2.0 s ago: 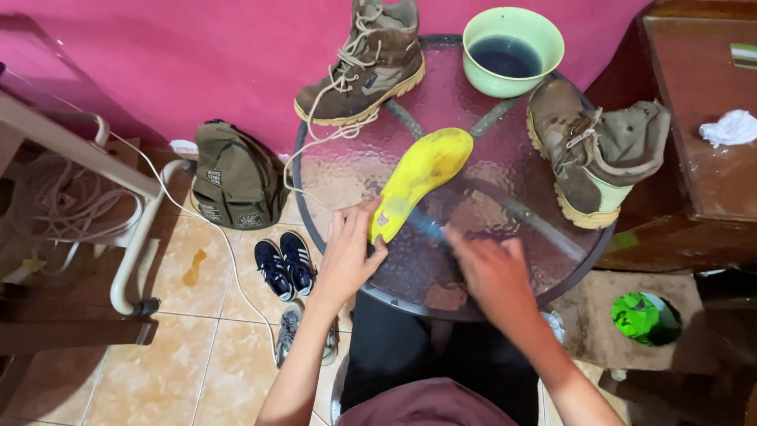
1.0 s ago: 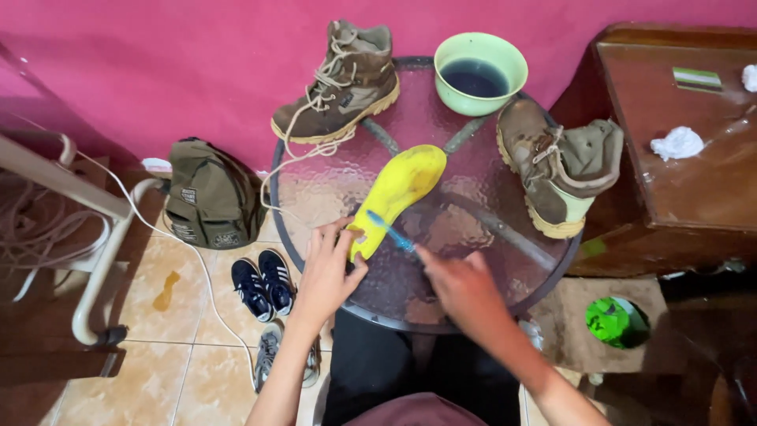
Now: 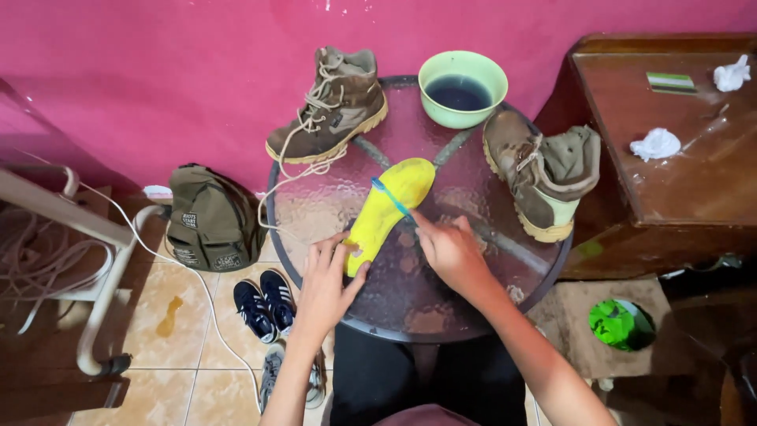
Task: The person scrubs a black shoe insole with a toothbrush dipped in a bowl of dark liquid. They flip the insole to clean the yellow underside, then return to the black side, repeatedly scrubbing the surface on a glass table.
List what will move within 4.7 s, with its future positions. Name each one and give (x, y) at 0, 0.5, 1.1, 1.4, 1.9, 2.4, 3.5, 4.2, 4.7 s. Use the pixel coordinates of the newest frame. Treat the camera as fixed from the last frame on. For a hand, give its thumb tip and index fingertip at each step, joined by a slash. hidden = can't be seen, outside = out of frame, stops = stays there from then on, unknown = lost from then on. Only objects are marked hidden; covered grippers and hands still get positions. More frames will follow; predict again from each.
blue toothbrush: (402, 208) (424, 214) (385, 262) (378, 273) (388, 280) (403, 272) (407, 266) (392, 280) (410, 250)
left hand: (368, 265)/(356, 253) (345, 253)/(343, 235) (356, 210)/(375, 216) (380, 240)/(377, 223) (381, 240)/(380, 221) (376, 228)/(381, 221) (353, 264)/(354, 245) stops
right hand: (417, 233)/(412, 217) (448, 237)/(437, 224) (412, 279)/(397, 260) (405, 298)/(392, 275) (426, 297)/(405, 283) (438, 296)/(419, 277) (440, 288)/(426, 273) (429, 311)/(409, 290) (437, 273)/(427, 261)

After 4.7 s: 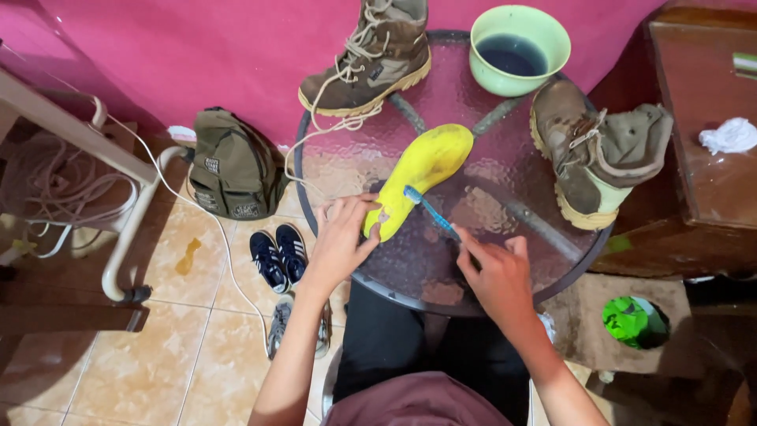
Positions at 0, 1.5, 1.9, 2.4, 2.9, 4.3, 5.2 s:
black and yellow shoe insole: (415, 176) (414, 177) (418, 178) (417, 180) (420, 178) (421, 174) (416, 146)
blue toothbrush: (439, 219) (485, 168) (474, 176) (448, 170) (463, 161) (486, 153) (506, 141)
left hand: (378, 227)/(378, 210) (380, 228)/(388, 215) (379, 228)/(386, 220) (389, 225)/(384, 222) (388, 218)/(381, 218) (391, 238)/(401, 201) (365, 175)/(374, 167)
right hand: (465, 246)/(455, 233) (501, 191)/(494, 178) (492, 204)/(486, 186) (458, 200)/(455, 187) (473, 186)/(466, 170) (496, 180)/(492, 160) (512, 173)/(515, 146)

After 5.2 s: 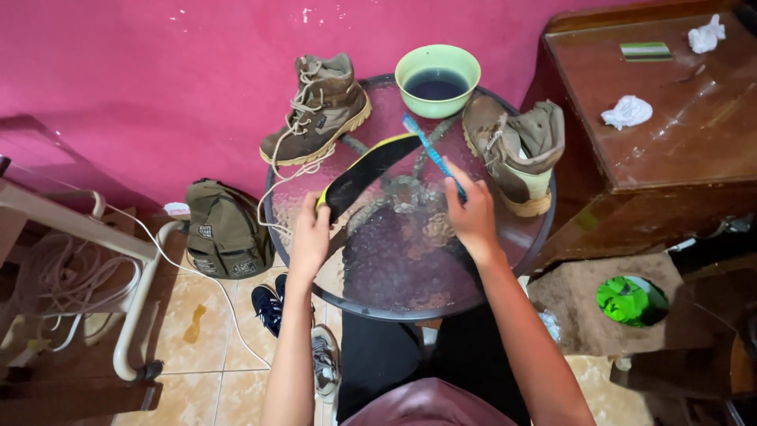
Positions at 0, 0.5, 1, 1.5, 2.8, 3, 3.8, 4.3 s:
black and yellow shoe insole: (363, 173) (367, 192) (362, 192) (357, 188) (358, 189) stops
blue toothbrush: (433, 154) (417, 178) (399, 197) (369, 227) (381, 235) (364, 264) (386, 237) (407, 191)
left hand: (323, 206)/(331, 198) (343, 219)/(341, 208) (323, 225)/(325, 202) (297, 208)/(320, 195) (302, 208)/(329, 194) (302, 208)/(329, 193) (330, 223)/(340, 202) (331, 225)/(339, 203)
right hand: (445, 179)/(442, 156) (429, 195)/(424, 181) (419, 210)/(416, 204) (385, 243)/(382, 233) (403, 256)/(398, 247) (388, 275)/(378, 269) (415, 240)/(399, 233) (429, 213)/(418, 197)

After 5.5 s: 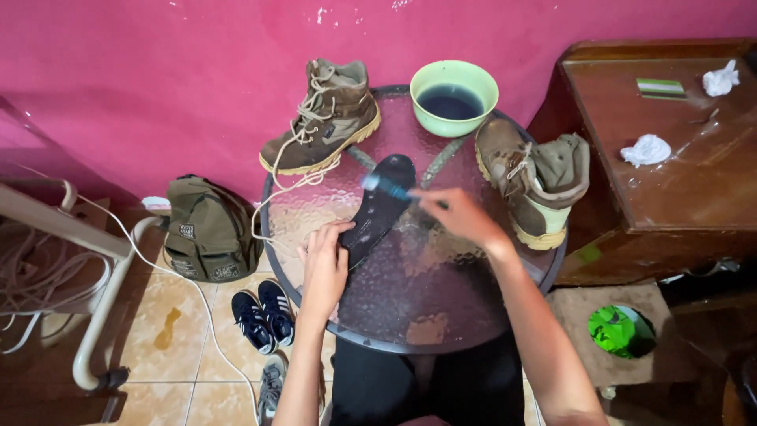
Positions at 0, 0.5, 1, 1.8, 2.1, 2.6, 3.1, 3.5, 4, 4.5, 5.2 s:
blue toothbrush: (401, 193) (419, 195) (436, 197) (438, 211) (430, 207) (415, 228) (400, 237) (403, 201) (392, 217) (380, 255) (375, 278)
left hand: (339, 250)/(356, 230) (341, 251)/(358, 230) (349, 243)/(357, 229) (372, 254)/(355, 226) (372, 253)/(355, 226) (371, 253)/(355, 226) (372, 252)/(355, 228) (372, 253)/(354, 226) (373, 253)/(348, 218) (322, 227)/(333, 209) (307, 208)/(324, 199)
right hand: (421, 208)/(409, 200) (436, 209)/(428, 205) (450, 218)/(443, 208) (456, 231)/(451, 221) (448, 221)/(443, 214) (429, 255)/(435, 246) (421, 263)/(414, 253) (415, 225)/(414, 217) (405, 241)/(412, 237) (404, 286)/(398, 274) (403, 307)/(389, 290)

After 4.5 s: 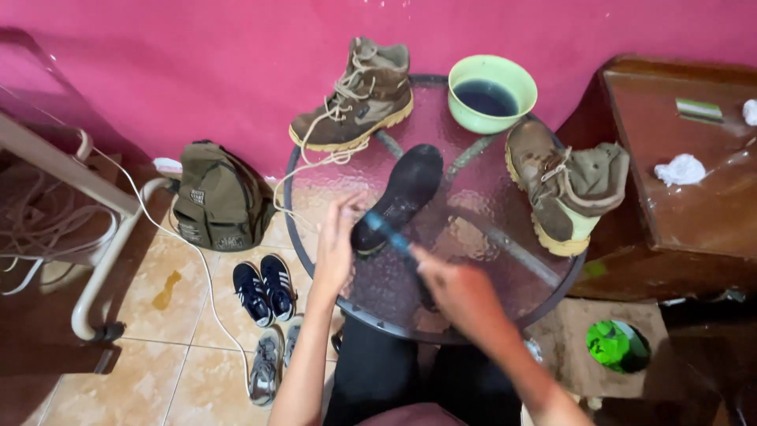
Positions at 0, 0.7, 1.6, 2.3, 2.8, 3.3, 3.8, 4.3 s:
blue toothbrush: (399, 241) (392, 264) (415, 251) (456, 191) (450, 212) (433, 237) (415, 248) (413, 237)
left hand: (350, 205)/(360, 189) (337, 185)/(351, 179) (351, 212)/(375, 206) (372, 236)/(385, 210) (372, 237)/(386, 211) (372, 236)/(385, 211) (370, 237)/(380, 207) (372, 237)/(379, 207)
right hand: (421, 275)/(414, 262) (416, 296)/(404, 277) (440, 288)/(428, 261) (466, 214)/(477, 206) (468, 239)/(480, 249) (454, 271)/(442, 250) (436, 288)/(426, 268) (434, 275)/(426, 245)

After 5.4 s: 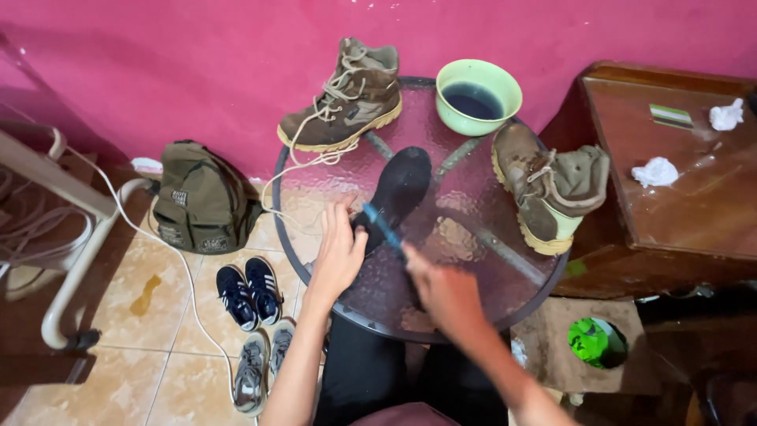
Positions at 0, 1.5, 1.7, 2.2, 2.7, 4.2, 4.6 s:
blue toothbrush: (390, 235) (449, 196) (407, 238) (414, 242) (428, 221) (405, 221) (383, 261)
left hand: (361, 231)/(358, 200) (367, 232)/(370, 204) (355, 220)/(361, 200) (350, 213)/(371, 200) (341, 213)/(368, 194) (316, 221)/(349, 193) (317, 217)/(360, 200)
right hand: (408, 271)/(401, 255) (463, 223)/(459, 208) (432, 276)/(421, 250) (441, 285)/(428, 251) (436, 252)/(447, 261) (423, 252)/(416, 231) (409, 297)/(395, 270)

